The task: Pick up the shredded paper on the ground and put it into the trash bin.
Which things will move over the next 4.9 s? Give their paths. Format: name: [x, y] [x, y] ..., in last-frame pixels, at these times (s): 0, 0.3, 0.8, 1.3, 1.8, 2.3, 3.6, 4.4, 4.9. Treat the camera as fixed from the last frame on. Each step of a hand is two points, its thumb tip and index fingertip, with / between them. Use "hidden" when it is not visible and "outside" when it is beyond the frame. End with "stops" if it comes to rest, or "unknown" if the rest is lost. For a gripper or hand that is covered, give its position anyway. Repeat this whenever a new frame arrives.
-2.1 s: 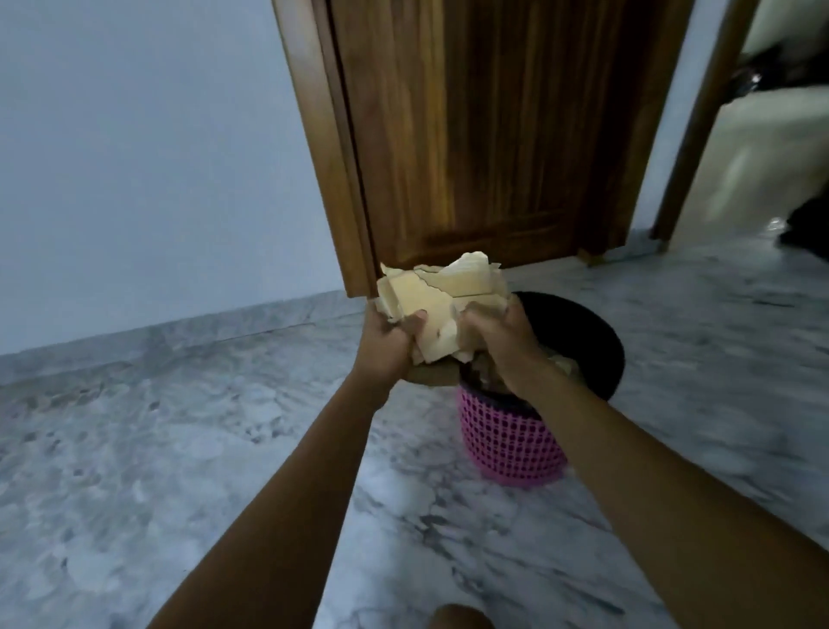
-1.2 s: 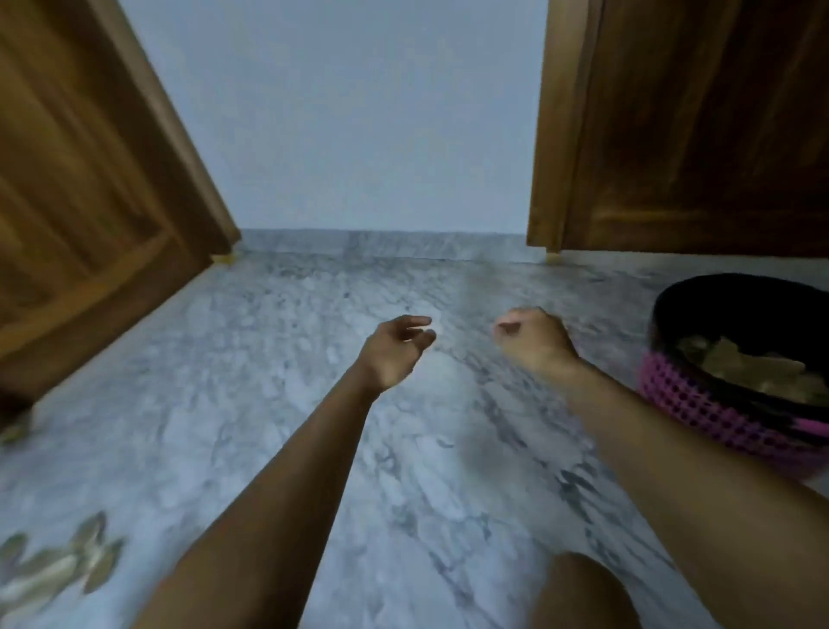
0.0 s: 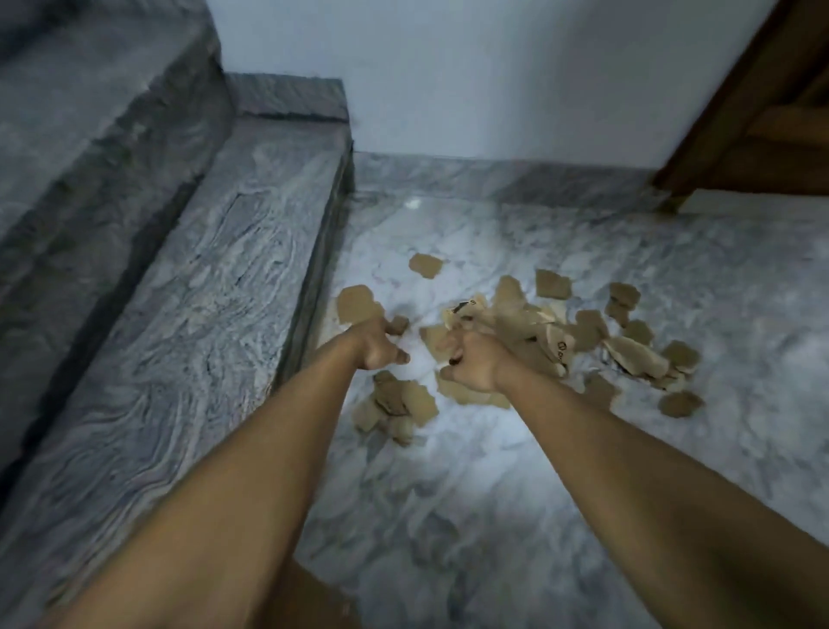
large bunch of brown cardboard scraps: [453, 370] [451, 368] [462, 378] [456, 380] [466, 377] [478, 381] [436, 352] [462, 329] [489, 365]
left hand: [412, 351]/[391, 327] [425, 399]/[382, 374] [415, 385]/[400, 383] [421, 418]/[401, 414] [408, 412]/[401, 384] [416, 332]/[395, 328] [383, 326]/[366, 303] [434, 274]/[423, 261] [424, 293]/[406, 281]
right hand: [437, 375]/[437, 355] [454, 381]/[467, 342] [469, 398]/[502, 351] [475, 408]/[457, 359] [471, 376]/[471, 350] [501, 397]/[491, 366] [441, 342]/[444, 335] [463, 326]/[466, 319] [501, 366]/[495, 350]

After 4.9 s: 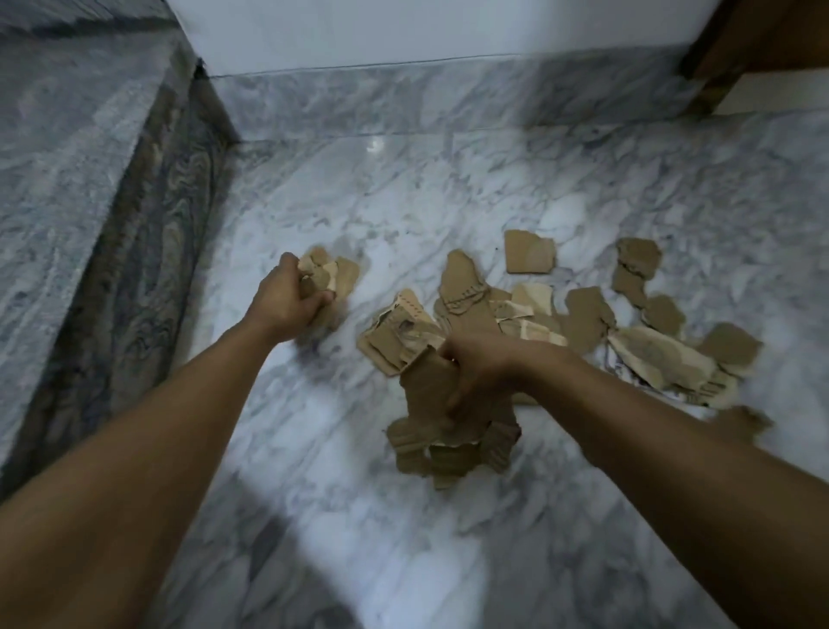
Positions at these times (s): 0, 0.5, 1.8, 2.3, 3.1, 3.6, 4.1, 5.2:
large bunch of brown cardboard scraps: [438, 396] [457, 427] [506, 370] [550, 369] [468, 388] [631, 415] [581, 428] [547, 369]
left hand: [331, 294]/[303, 278] [416, 479]/[413, 418] [428, 392]/[452, 345] [396, 358]/[382, 344] [400, 379]/[401, 347] [391, 377]/[385, 352] [401, 383]/[414, 340] [470, 307]/[436, 286]
right hand: [446, 414]/[436, 385] [483, 443]/[464, 406] [522, 382]/[542, 344] [568, 401]/[560, 369] [491, 419]/[480, 353] [643, 431]/[639, 402] [596, 449]/[597, 402] [561, 375]/[566, 362]

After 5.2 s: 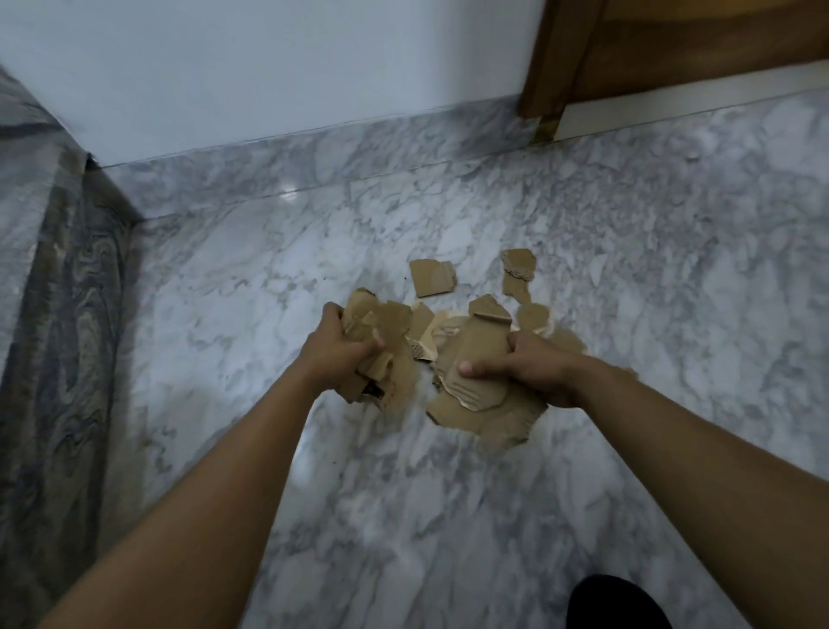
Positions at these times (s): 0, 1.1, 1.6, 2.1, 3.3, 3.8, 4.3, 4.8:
large bunch of brown cardboard scraps: [456, 374] [575, 385] [432, 440] [429, 463] outside hidden hidden hidden
left hand: [385, 336]/[354, 323] [442, 362]/[429, 335] [394, 410]/[386, 373] [329, 406]/[315, 381] outside unknown
right hand: [461, 377]/[470, 364] [615, 417]/[595, 369] [452, 453]/[460, 439] [415, 476]/[465, 435] outside unknown

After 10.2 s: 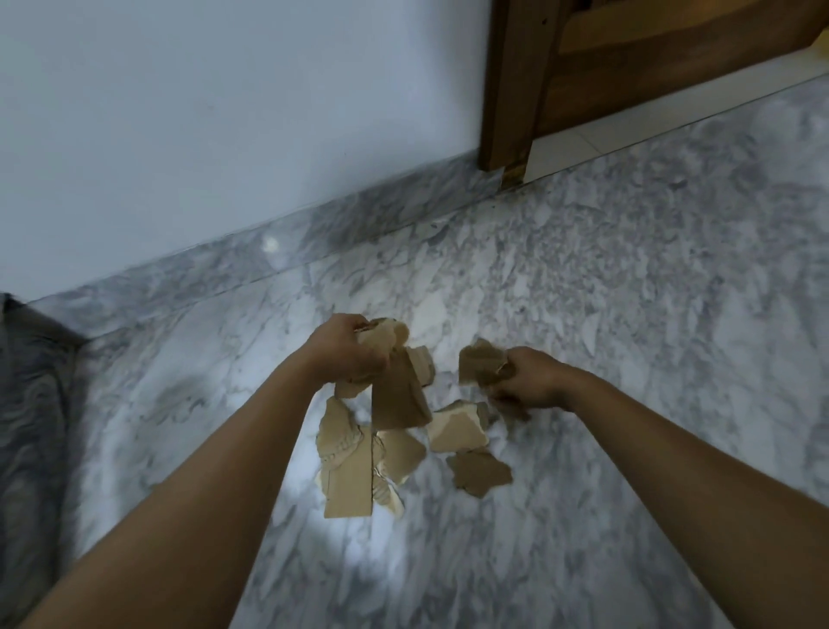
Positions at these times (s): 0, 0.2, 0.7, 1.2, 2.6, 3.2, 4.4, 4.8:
bunch of brown and cream cardboard scraps: [408, 383] [414, 407] [411, 410] [389, 378] [377, 472] [361, 446] [327, 439] [290, 444]
left hand: [390, 361]/[379, 347] [398, 378]/[396, 358] [402, 375]/[389, 358] [365, 361]/[343, 353] [364, 489]/[347, 442] [351, 437]/[318, 402] [301, 456]/[290, 429] [273, 467]/[269, 438]
right hand: [494, 392]/[500, 397] [475, 430]/[479, 407] [467, 424]/[472, 389] [470, 421]/[476, 410] [467, 494]/[473, 442] [482, 453]/[490, 427] [399, 462]/[419, 411] [384, 445]/[397, 395]

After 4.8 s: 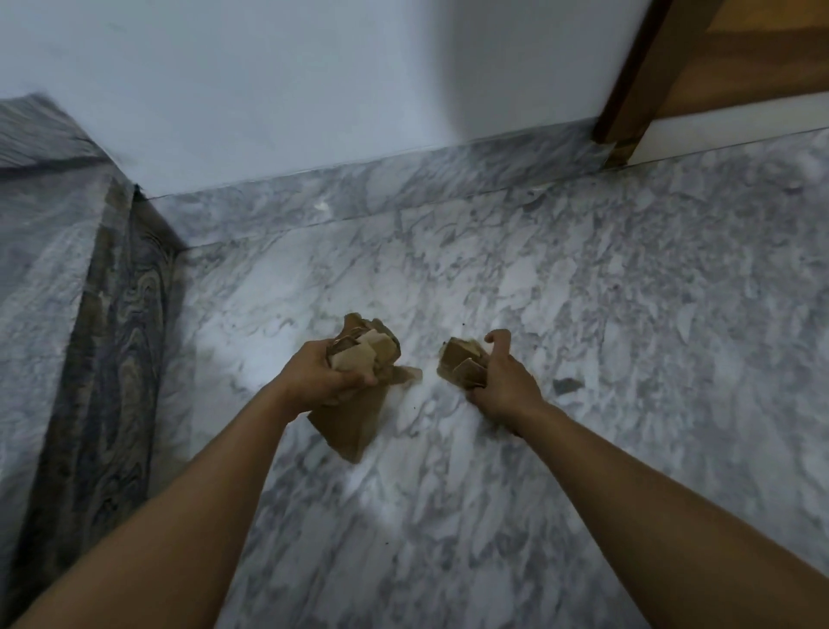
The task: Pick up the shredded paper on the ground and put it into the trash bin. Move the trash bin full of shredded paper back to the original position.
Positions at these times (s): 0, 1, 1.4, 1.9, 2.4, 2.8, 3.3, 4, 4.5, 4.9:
bunch of brown and cream cardboard scraps: [376, 374] [517, 335] outside hidden hidden hidden hidden hidden hidden hidden
left hand: [378, 383]/[366, 360] [527, 325]/[513, 307] outside/[809, 140] unknown
right hand: [469, 389]/[486, 345] [536, 336]/[551, 315] outside unknown

